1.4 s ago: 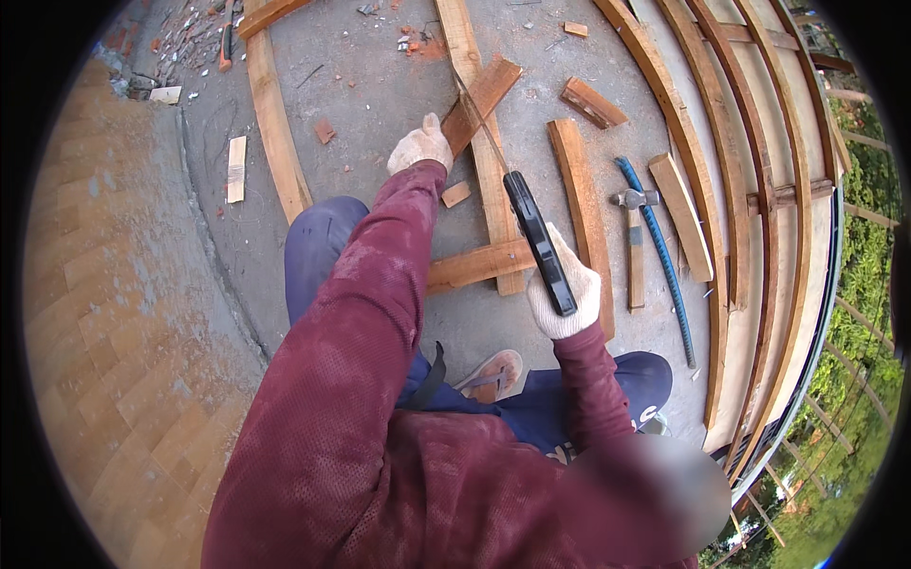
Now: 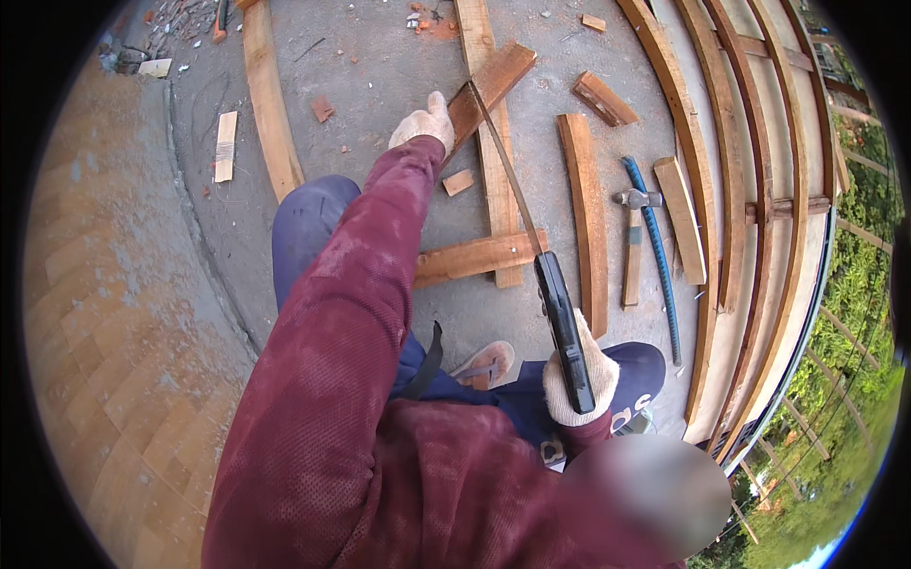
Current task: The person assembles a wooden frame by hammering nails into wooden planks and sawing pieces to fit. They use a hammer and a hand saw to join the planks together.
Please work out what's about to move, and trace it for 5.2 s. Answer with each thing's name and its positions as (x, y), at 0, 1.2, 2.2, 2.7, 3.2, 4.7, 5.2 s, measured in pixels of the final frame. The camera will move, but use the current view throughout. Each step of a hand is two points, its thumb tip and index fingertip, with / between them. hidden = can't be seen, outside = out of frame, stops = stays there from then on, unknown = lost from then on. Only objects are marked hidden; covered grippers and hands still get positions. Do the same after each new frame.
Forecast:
hand saw with black handle: (542, 259) (514, 167) (516, 178) (517, 181) (525, 184) (524, 166) (506, 113)
right hand: (558, 348)/(568, 301) (535, 287)/(549, 236) (543, 289)/(556, 240) (550, 285)/(557, 241) (549, 290)/(558, 244) (552, 265)/(559, 228) (536, 223)/(544, 177)

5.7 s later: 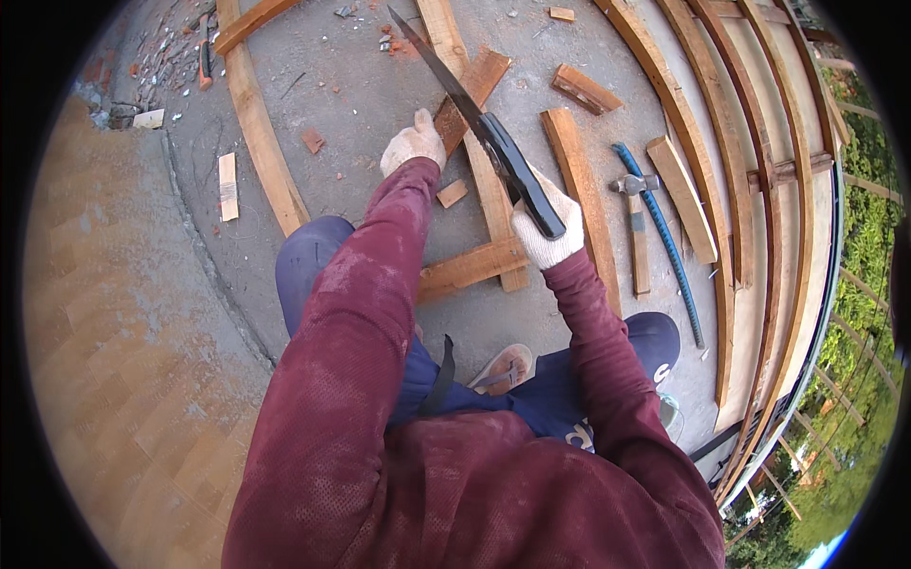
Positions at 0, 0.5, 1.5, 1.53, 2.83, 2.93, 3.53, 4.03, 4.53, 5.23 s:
hand saw with black handle: (483, 124) (486, 134) (490, 122) (494, 136) (679, 175) (668, 171) (657, 179) stops
long reddish-brown wooden plank: (451, 124) (453, 125) (452, 127) (447, 127) (434, 117) (430, 114) (414, 119) (380, 98) (425, 111) (395, 90)
shorter orange-brown wooden plank: (584, 196) (584, 196) (584, 196) (584, 196) (584, 196) (584, 196) (578, 217) (495, 137) (479, 124) (480, 116)
left hand: (422, 111)/(414, 141) (417, 108)/(411, 141) (422, 114)/(416, 141) (417, 115)/(412, 142) (442, 158)/(404, 118) (443, 158)/(405, 117) (434, 152)/(391, 111) (399, 135)/(355, 100) (442, 150)/(399, 104) (413, 126)/(370, 92)
right hand: (518, 224)/(521, 182) (527, 221)/(526, 182) (510, 227)/(519, 181) (515, 240)/(524, 194) (657, 238)/(664, 194) (644, 242)/(647, 195) (557, 199)/(571, 150) (490, 185)/(514, 125) (471, 163)/(508, 111) (474, 161)/(505, 118)

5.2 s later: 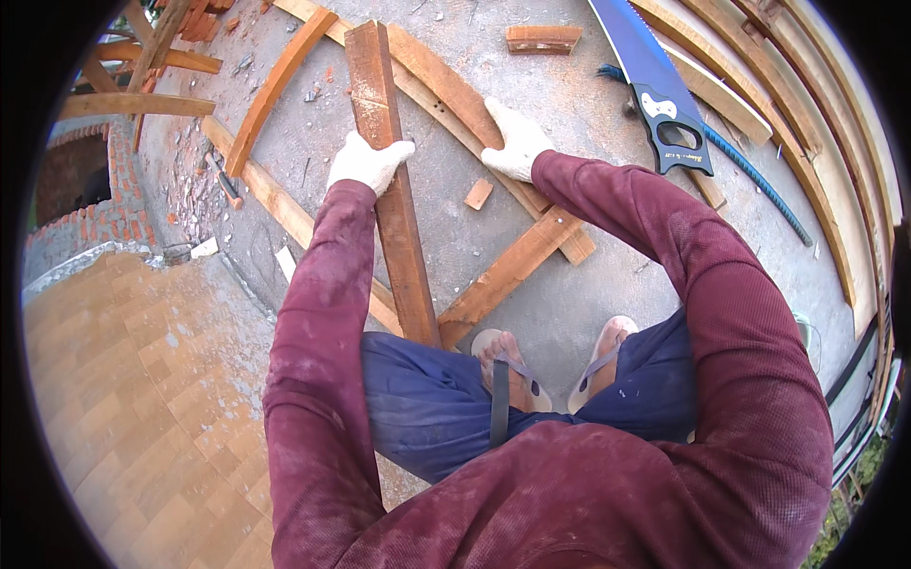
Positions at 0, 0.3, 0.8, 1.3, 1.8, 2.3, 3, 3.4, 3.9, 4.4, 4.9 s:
long reddish-brown wooden plank: (379, 128) (380, 129) (409, 128) (349, 132) (394, 124) (414, 123) (440, 139) (451, 138) (423, 122) (459, 125) (464, 114)
shorter orange-brown wooden plank: (470, 111) (453, 116) (452, 119) (484, 107) (445, 120) (440, 104) (420, 80) (399, 116) (392, 128) (403, 124) (403, 124)
left hand: (408, 149)/(363, 141) (410, 145)/(365, 140) (436, 150)/(386, 140) (381, 147)/(336, 146) (430, 146)/(384, 130) (447, 148)/(395, 132) (468, 164)/(417, 150) (481, 168)/(426, 153) (438, 134)/(394, 149) (440, 132)/(439, 155) (441, 127)/(442, 149)
right hand: (485, 152)/(490, 100) (477, 157)/(474, 104) (478, 161)/(474, 114) (486, 119)/(494, 95) (471, 161)/(483, 105) (469, 149)/(473, 100) (482, 160)/(493, 123) (487, 152)/(475, 109) (487, 151)/(491, 120) (519, 138)/(517, 101) (677, 197)/(676, 181)

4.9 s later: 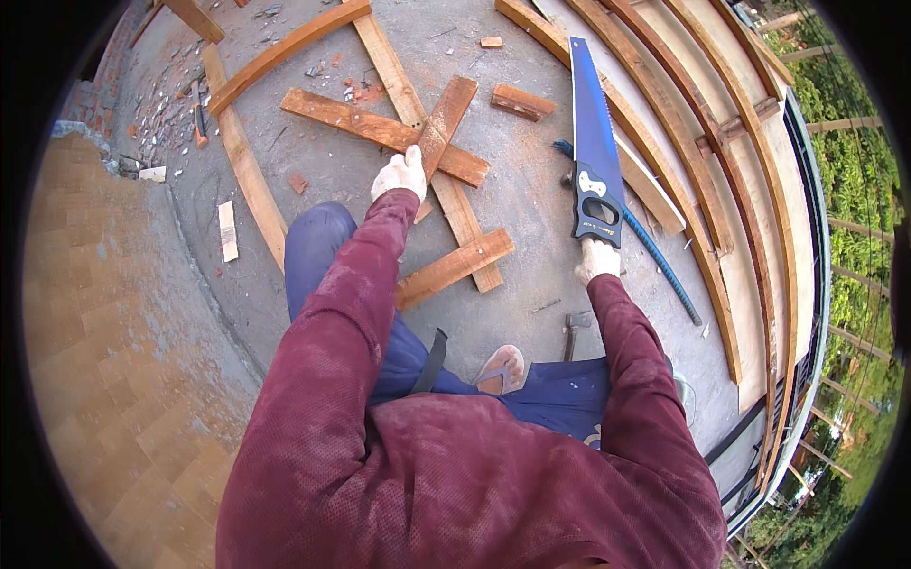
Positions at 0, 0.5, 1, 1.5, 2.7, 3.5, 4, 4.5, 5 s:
hand saw with black handle: (594, 145) (598, 143) (585, 155) (512, 198) (489, 160) (508, 159) (513, 174) (521, 197) (534, 214)
long reddish-brown wooden plank: (433, 142) (462, 157) (454, 158) (459, 165) (469, 165) (461, 172) stops
left hand: (412, 146)/(401, 165) (440, 161)/(426, 176) (434, 159)/(426, 180) (436, 160)/(431, 181) (443, 152)/(437, 180) (438, 155)/(430, 185) stops
right hand: (585, 263)/(587, 250) (586, 234)/(587, 219) (581, 254)/(589, 247) (544, 287)/(556, 257) (527, 248)/(532, 208) (548, 275)/(546, 240) (556, 290)/(553, 254) (572, 311)/(565, 275) (582, 330)/(578, 294)

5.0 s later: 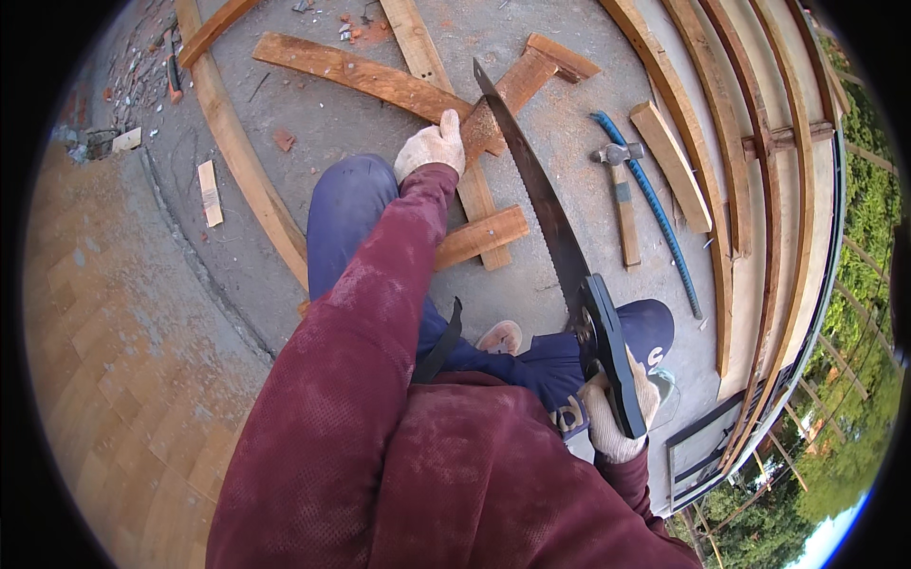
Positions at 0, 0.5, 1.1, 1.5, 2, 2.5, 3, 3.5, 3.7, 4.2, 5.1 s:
hand saw with black handle: (574, 270) (569, 275) (552, 235) (561, 266) (555, 246) (538, 212) (532, 192) (522, 153) (571, 293) (571, 292) (518, 137)
left hand: (447, 107)/(437, 137) (447, 109)/(436, 137) (451, 110)/(440, 138) (447, 107)/(436, 137) (453, 108)/(436, 137) (458, 109)/(437, 137) (461, 106)/(438, 134) stops
right hand: (590, 347)/(594, 307) (589, 353)/(591, 310) (578, 319)/(581, 276) (584, 360)/(584, 316) (575, 343)/(581, 296) (563, 311)/(568, 270) (561, 296)/(569, 254) (556, 265)/(562, 229) (595, 380)/(592, 332) (591, 374)/(591, 330) (548, 248)/(552, 217)

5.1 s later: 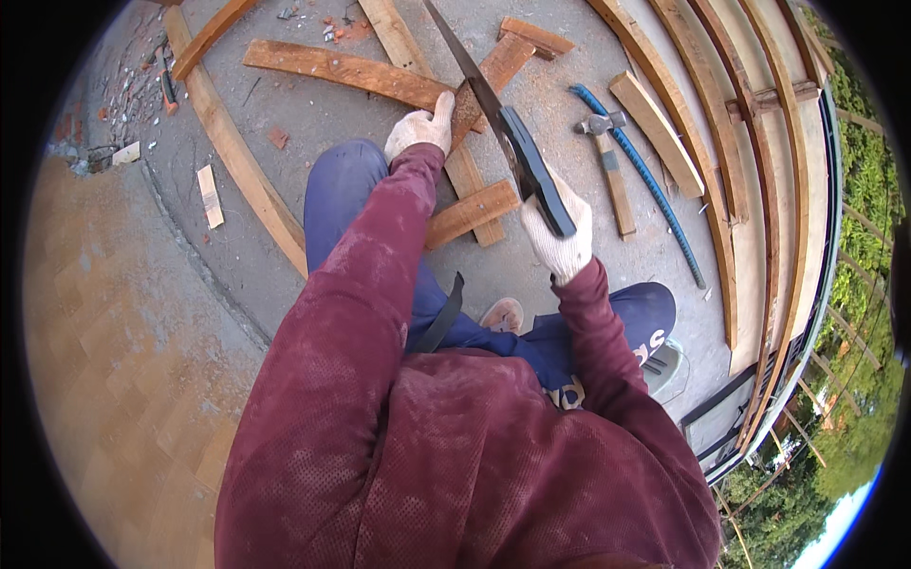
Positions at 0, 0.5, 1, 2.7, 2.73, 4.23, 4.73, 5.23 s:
hand saw with black handle: (497, 114) (496, 101) (497, 111) (533, 209) (546, 225) (497, 128) (487, 107) (495, 98)
long reddish-brown wooden plank: (465, 110) (471, 104) (471, 109) (449, 101) (450, 94) (454, 103) (455, 99) (464, 98)
left hand: (447, 95)/(428, 124) (453, 100)/(433, 129) (455, 98)/(434, 126) (431, 92)/(415, 124) (430, 92)/(414, 124) (435, 88)/(416, 118) (438, 88)/(421, 117) (444, 74)/(423, 103)
right hand: (536, 217)/(537, 187) (527, 201)/(531, 169) (525, 194)/(528, 162) (566, 292)/(561, 247) (582, 321)/(576, 273) (536, 224)/(538, 183) (520, 216)/(524, 178) (518, 183)/(526, 147)

